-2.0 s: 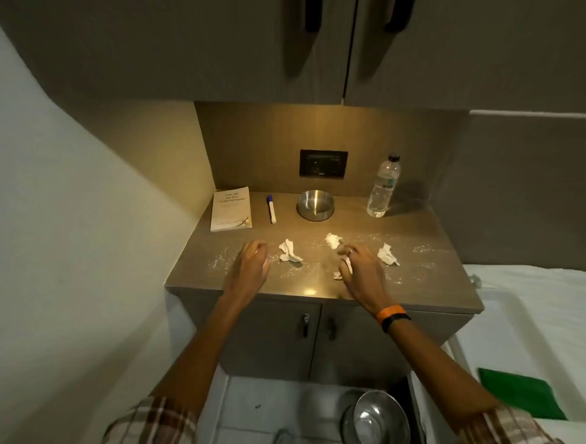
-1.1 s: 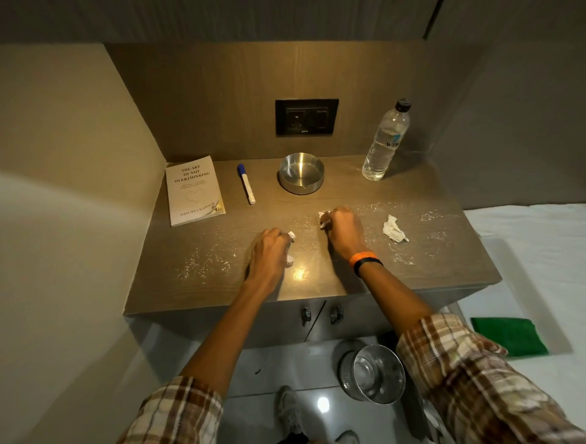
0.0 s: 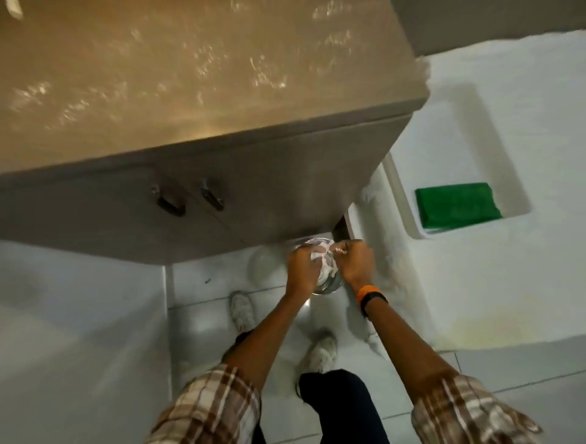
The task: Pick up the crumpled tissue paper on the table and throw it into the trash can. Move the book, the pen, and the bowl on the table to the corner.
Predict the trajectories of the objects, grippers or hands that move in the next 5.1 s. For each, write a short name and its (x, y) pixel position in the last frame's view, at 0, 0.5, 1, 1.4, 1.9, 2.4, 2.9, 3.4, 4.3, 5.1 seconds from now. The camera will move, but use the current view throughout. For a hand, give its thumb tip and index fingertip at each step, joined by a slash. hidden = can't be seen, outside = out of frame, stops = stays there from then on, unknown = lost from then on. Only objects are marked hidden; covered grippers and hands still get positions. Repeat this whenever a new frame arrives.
white pen with blue cap: (14, 7) (14, 7) (14, 7) (14, 7) (14, 7) (14, 7) outside outside outside outside
left hand: (320, 255)/(323, 251) (319, 274)/(315, 260) (311, 259)/(291, 215) (152, 140)/(63, 53) outside outside outside outside outside outside
right hand: (338, 249)/(334, 253) (331, 268)/(330, 265) (307, 244)/(327, 199) (148, 114)/(170, 11) outside outside outside outside outside outside

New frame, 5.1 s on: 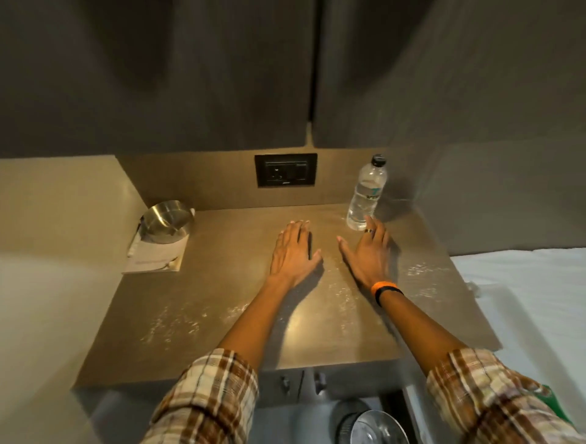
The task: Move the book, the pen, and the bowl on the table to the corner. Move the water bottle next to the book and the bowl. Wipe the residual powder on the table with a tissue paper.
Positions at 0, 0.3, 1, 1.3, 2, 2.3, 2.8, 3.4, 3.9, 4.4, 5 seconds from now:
clear water bottle with black cap: (366, 194) (367, 192) (238, 204) (216, 195) (213, 201) stops
small clear spray bottle: (472, 290) (472, 290) (472, 290) (472, 290) (472, 290) (472, 290) (472, 290) (520, 272) (377, 319) (240, 356) (341, 384)
left hand: (322, 251)/(306, 223) (319, 248)/(299, 224) (222, 270)/(201, 245) (224, 268)/(201, 244) (330, 270)/(316, 238) (429, 287)/(411, 250) (462, 281)/(429, 247) (463, 279)/(426, 245) (268, 286)/(243, 257) (154, 311)/(141, 283) (261, 284)/(250, 255)
right hand: (343, 236)/(373, 217) (352, 220)/(367, 213) (220, 229)/(241, 217) (204, 223)/(224, 209) (341, 257)/(367, 237) (439, 273)/(467, 258) (471, 291)/(483, 279) (529, 241)/(516, 247) (352, 254)/(349, 274) (217, 278)/(223, 307) (324, 298)/(329, 330)

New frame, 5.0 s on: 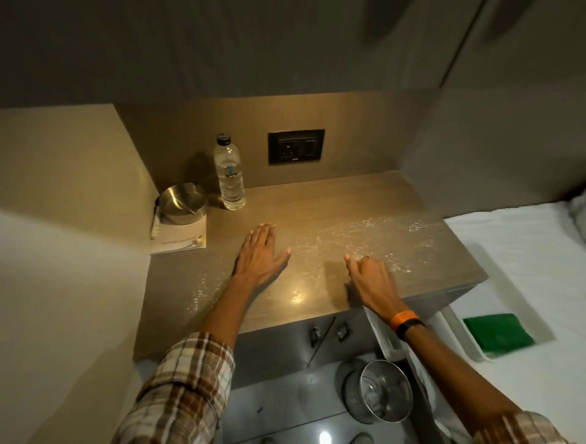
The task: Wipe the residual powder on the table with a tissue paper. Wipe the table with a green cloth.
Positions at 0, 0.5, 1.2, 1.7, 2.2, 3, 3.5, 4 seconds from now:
small clear spray bottle: (377, 316) (441, 247) (494, 253) (450, 252) stops
folded green cloth: (499, 333) (499, 333) (499, 333) (499, 333) (499, 333) (497, 333) (540, 253) (431, 255)
left hand: (292, 248)/(274, 225) (360, 229)/(340, 209) (445, 222)/(420, 202) (446, 224)/(418, 204) (544, 272)/(513, 243) (491, 321)/(484, 316) (521, 249)/(522, 245) (409, 245)/(400, 232)
right hand: (353, 250)/(362, 275) (432, 193)/(431, 215) (502, 226)/(497, 242) (457, 239)/(453, 241) (498, 275)/(509, 267) (514, 318)/(516, 320) (566, 237)/(557, 243) (432, 239)/(451, 228)

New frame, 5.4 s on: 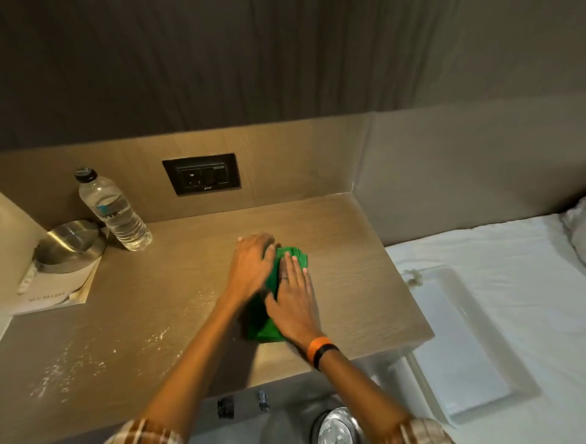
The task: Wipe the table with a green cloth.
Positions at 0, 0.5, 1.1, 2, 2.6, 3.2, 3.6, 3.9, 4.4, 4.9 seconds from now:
folded green cloth: (275, 295) (270, 241) (262, 326) (186, 296) (80, 358) (39, 373) (25, 396) (90, 400) (200, 385) (444, 340)
left hand: (275, 251)/(274, 242) (280, 233)/(269, 213) (276, 323)/(263, 289) (38, 345)/(35, 318) (18, 340)/(16, 314) (49, 351)/(47, 323) (3, 394)/outside (50, 410)/(40, 423) (177, 366)/(173, 357) (409, 326)/(410, 320)
right hand: (276, 289)/(292, 257) (309, 287)/(327, 261) (305, 289)/(325, 262) (164, 297)/(180, 267) (58, 368)/(86, 326) (76, 380)/(79, 356) (78, 375)/(83, 345) (132, 367)/(136, 345) (257, 352)/(269, 344) (476, 317)/(484, 306)

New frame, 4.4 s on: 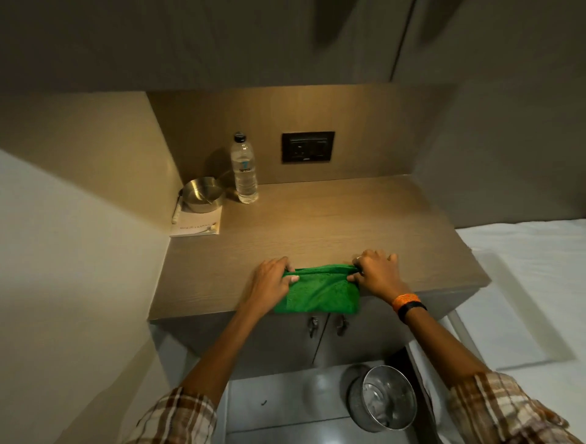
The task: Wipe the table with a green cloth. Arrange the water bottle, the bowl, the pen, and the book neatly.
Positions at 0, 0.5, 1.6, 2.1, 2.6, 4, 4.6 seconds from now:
clear water bottle with black cap: (244, 169) (244, 169) (244, 169) (244, 169) (244, 169) (381, 167) (396, 165)
folded green cloth: (318, 289) (493, 279) (493, 338) stops
left hand: (301, 275)/(296, 270) (475, 267)/(477, 262) (531, 319)/(522, 289) (473, 243)/(446, 213) (304, 258)/(280, 231) (337, 236)/(315, 215) (334, 235)/(311, 214)
right hand: (355, 276)/(362, 273) (529, 268)/(536, 261) (532, 310)/(541, 293) (480, 245)/(492, 213) (317, 254)/(332, 222) (367, 185)/(376, 187) (376, 195)/(401, 186)

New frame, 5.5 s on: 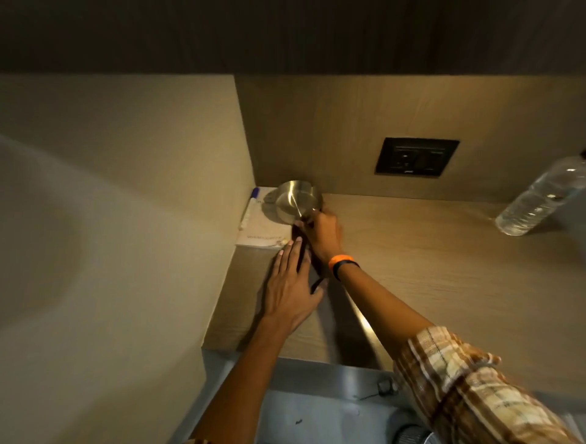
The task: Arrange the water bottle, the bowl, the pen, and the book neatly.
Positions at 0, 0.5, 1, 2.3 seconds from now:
white pen with blue cap: (249, 209) (249, 209) (249, 209) (337, 216)
small steel bowl: (298, 202) (422, 218) stops
left hand: (324, 277)/(305, 245) (396, 278)/(376, 243) (333, 273)/(309, 238) (335, 272)/(317, 238)
right hand: (300, 222)/(307, 221) (411, 240)/(420, 243) (332, 232)/(334, 223) (333, 235)/(337, 239)

